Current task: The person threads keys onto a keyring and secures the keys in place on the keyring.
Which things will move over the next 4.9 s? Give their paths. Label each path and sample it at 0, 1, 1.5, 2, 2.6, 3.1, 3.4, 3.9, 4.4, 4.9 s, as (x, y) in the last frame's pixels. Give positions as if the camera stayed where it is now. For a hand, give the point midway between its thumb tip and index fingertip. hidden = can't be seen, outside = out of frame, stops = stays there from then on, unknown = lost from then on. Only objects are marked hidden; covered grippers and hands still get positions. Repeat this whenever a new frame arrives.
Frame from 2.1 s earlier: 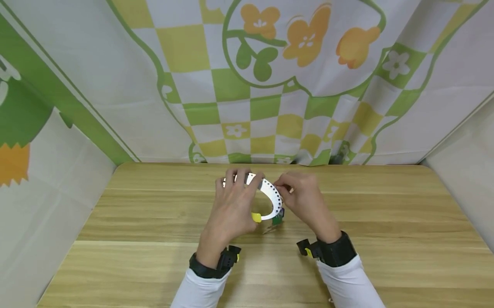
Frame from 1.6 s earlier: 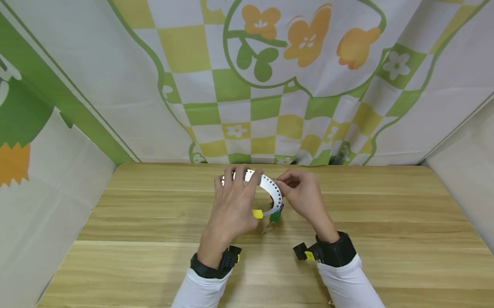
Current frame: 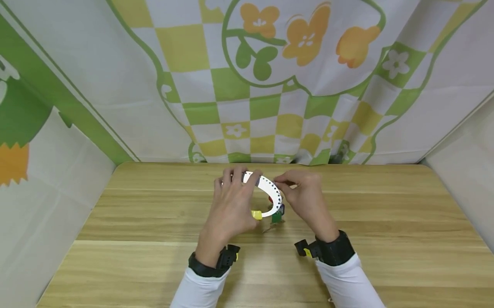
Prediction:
large metal keyring with yellow grip and tagged keys: (264, 198) (261, 198) (268, 203) (264, 191) (266, 178) (266, 168) (269, 167) (272, 166) stops
left hand: (251, 196) (249, 196) (258, 201) (239, 182) (245, 174) (245, 170) (245, 169) (242, 167) stops
right hand: (267, 182) (270, 180) (266, 186) (271, 184) (276, 175) (279, 170) stops

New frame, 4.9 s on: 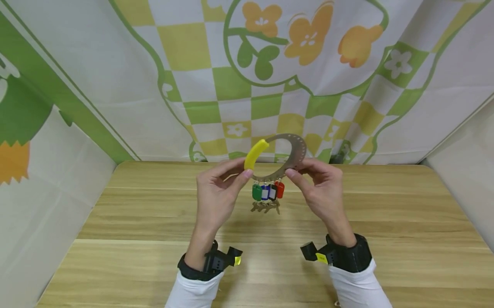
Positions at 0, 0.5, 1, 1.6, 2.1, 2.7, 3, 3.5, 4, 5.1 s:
large metal keyring with yellow grip and tagged keys: (273, 164) (272, 167) (270, 171) (269, 177) (271, 190) (271, 212) (270, 210) (267, 200) (267, 192) (265, 192)
left hand: (242, 167) (243, 170) (242, 172) (243, 176) (246, 187) (249, 207) (248, 205) (245, 192) (244, 181) (246, 183)
right hand: (283, 170) (283, 172) (283, 173) (282, 178) (283, 189) (280, 207) (277, 203) (277, 191) (276, 181) (274, 180)

